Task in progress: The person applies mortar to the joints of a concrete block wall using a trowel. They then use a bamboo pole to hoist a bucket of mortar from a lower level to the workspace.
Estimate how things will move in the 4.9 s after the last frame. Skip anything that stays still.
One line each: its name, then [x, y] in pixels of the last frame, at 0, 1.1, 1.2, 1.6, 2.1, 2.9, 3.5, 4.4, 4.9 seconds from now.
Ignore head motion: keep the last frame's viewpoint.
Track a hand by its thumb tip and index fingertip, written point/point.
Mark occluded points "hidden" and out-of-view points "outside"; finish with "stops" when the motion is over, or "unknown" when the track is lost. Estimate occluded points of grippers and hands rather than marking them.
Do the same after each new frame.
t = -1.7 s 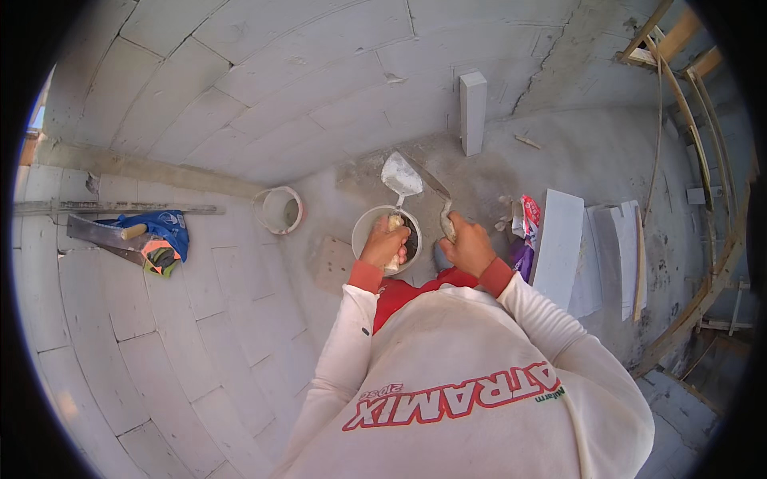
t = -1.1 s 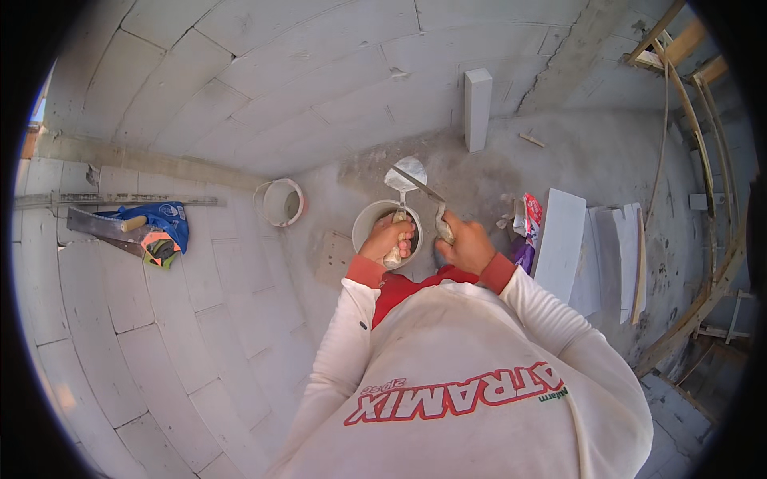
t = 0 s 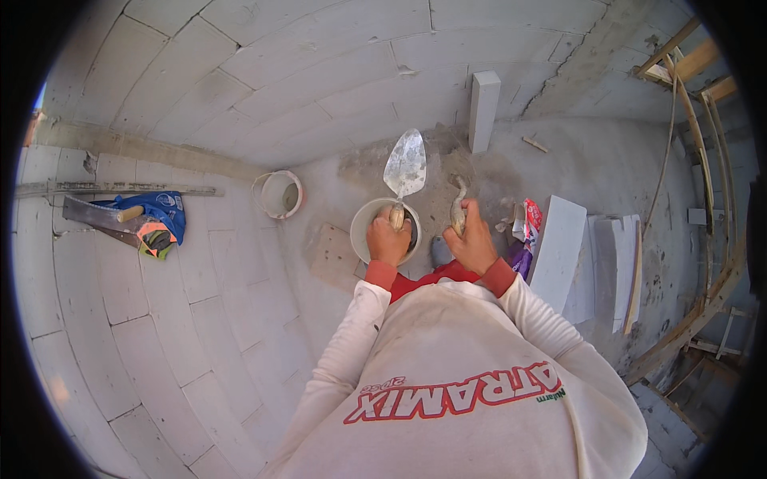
large whitish steel trowel with wooden handle: [404, 175] [399, 145] [403, 151] [435, 180] [427, 201] [447, 208] [461, 204] [449, 183] [505, 192]
small gray trowel with wooden handle: [457, 178] [458, 178] [426, 188] [432, 168] [437, 169] [464, 183] [442, 202] [431, 205] [376, 190]
left hand: [408, 221]/[397, 211] [408, 192]/[397, 195] [410, 197]/[397, 197] [408, 213]/[397, 209] [406, 229]/[391, 225] [415, 239]/[405, 230] [424, 235]/[407, 230] [427, 222]/[442, 225] [397, 227]/[391, 220]
right hand: [447, 229]/[458, 209] [453, 224]/[459, 206] [450, 239]/[450, 220] [462, 215]/[460, 197] [456, 220]/[460, 203] [467, 226]/[471, 212] [462, 245]/[463, 232] [438, 240]/[436, 246] [487, 227]/[491, 228]

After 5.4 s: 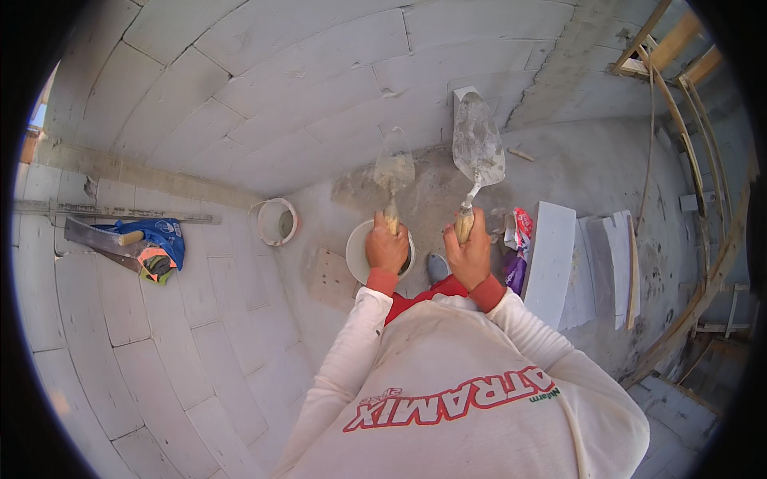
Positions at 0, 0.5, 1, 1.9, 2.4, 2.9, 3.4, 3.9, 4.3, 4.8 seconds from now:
large whitish steel trowel with wooden handle: [477, 158] [431, 188] [429, 182] [458, 162] [414, 191] [427, 178] [423, 180] [416, 179] [429, 208] [426, 212]
small gray trowel with wooden handle: [393, 176] [400, 181] [406, 191] [413, 198] [426, 206] [416, 208] [402, 188] [413, 197] [424, 217] [424, 225]
left hand: [400, 225]/[387, 215] [409, 221]/[394, 208] [411, 234]/[399, 221] [400, 242]/[391, 224] [393, 237]/[392, 226] [382, 229]/[382, 222] [391, 231]/[381, 220] [392, 237]/[383, 220] [390, 233]/[388, 227] [389, 241]/[385, 235]
right hand: [446, 230]/[459, 213] [440, 242]/[445, 234] [444, 232]/[448, 227] [461, 222]/[463, 216] [451, 233]/[450, 220] [451, 236]/[451, 220] [437, 241]/[444, 226] [441, 232]/[445, 217] [457, 243]/[458, 227] [458, 246]/[460, 231]

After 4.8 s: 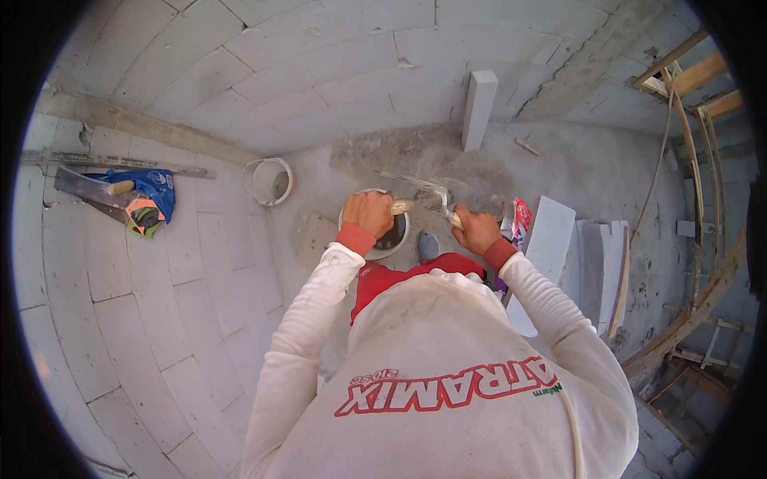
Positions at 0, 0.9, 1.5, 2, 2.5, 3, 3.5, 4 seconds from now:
large whitish steel trowel with wooden handle: [428, 188] [439, 157] [419, 180] [476, 138] [409, 173] [418, 176] [404, 183] [405, 187]
small gray trowel with wooden handle: [424, 200] [419, 197] [424, 199] [388, 177] [396, 163] [403, 179] [387, 182] [392, 175]
left hand: [386, 212]/[383, 205] [375, 209]/[377, 204] [384, 208]/[383, 198] [388, 195]/[386, 199] [385, 193]/[396, 206] [396, 201]/[404, 215] [380, 208]/[391, 221] [390, 206]/[393, 210]
right hand: [456, 226]/[459, 212] [457, 220]/[459, 206] [451, 224]/[452, 211] [460, 209]/[467, 193] [437, 227]/[442, 205] [445, 217]/[450, 201] [434, 232]/[438, 216] [426, 237]/[427, 222]

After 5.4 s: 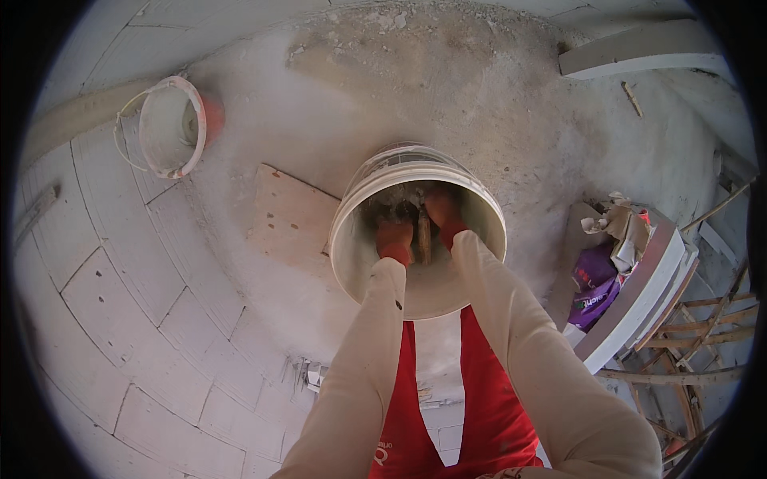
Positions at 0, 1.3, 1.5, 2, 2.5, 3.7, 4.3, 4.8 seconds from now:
small gray trowel with wooden handle: [404, 204] [415, 220] [405, 268] [554, 413] [583, 444] [621, 446] [629, 402] [583, 434]
left hand: [407, 219]/[387, 216] [379, 206]/[386, 209] [396, 241]/[390, 220] [536, 418]/[533, 403] [584, 440]/[586, 435] [621, 442]/[615, 442] [625, 402]/[625, 399] [583, 432]/[583, 429]
right hand: [423, 196]/[425, 197] [396, 264]/[410, 249] [406, 348]/[428, 319] [512, 458]/[521, 440] [555, 468]/[552, 463] [617, 453]/[615, 449] [585, 459]/[582, 456] [551, 473]/[548, 471]

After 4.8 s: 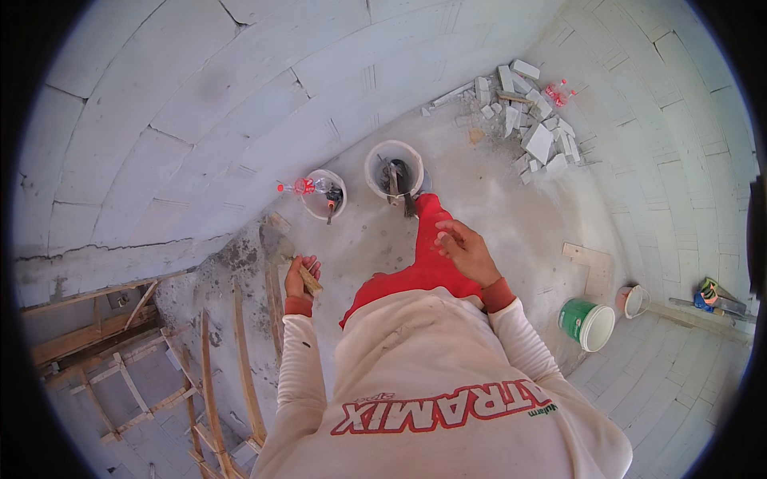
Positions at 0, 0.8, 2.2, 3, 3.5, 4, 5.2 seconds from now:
small gray trowel with wooden handle: [285, 249] [320, 230] [260, 206] [382, 168] [511, 209] [395, 403] [174, 249]
left hand: [298, 255]/[306, 260] [335, 224]/[348, 226] [266, 226]/[266, 231] [366, 183]/[359, 180] [488, 200]/[483, 202] [414, 362]/[402, 364] [268, 330]/[248, 337]
right hand: [444, 235]/[438, 228] [470, 77]/[461, 76] [420, 211]/[417, 207] [408, 344]/[408, 343] [478, 313]/[472, 304] [412, 354]/[411, 360] [191, 233]/[187, 227]

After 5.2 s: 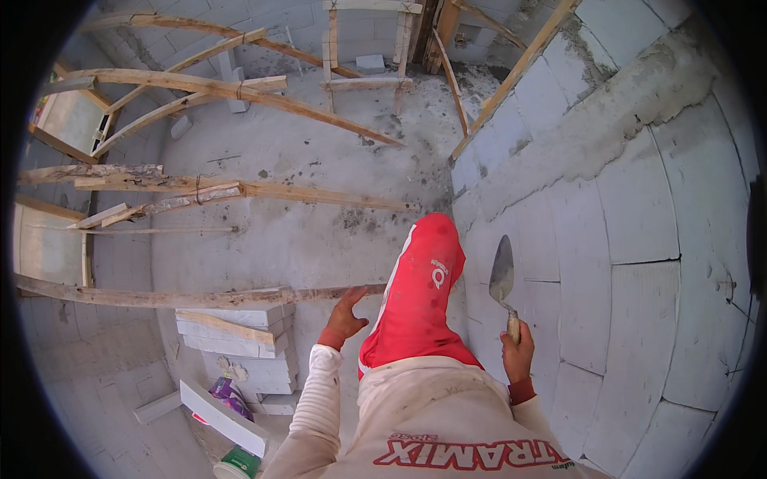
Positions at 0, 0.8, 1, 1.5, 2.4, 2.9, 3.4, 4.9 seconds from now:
small gray trowel with wooden handle: [503, 283] [488, 72] [481, 69] [499, 52] [543, 70] [510, 75] [445, 72] [450, 79]
left hand: [366, 321]/[366, 287] [347, 214]/[342, 204] [362, 161]/[357, 153] [395, 50]/[393, 48] outside [474, 28]/[479, 20] [478, 22]/[480, 14] [475, 22]/[475, 13]
right hand: [504, 335]/[511, 324] [483, 100]/[487, 97] [479, 83]/[481, 82] [495, 51]/[496, 53] [538, 67]/[537, 70] [511, 76]/[511, 80] [449, 76]/[447, 82] [455, 86]/[456, 88]

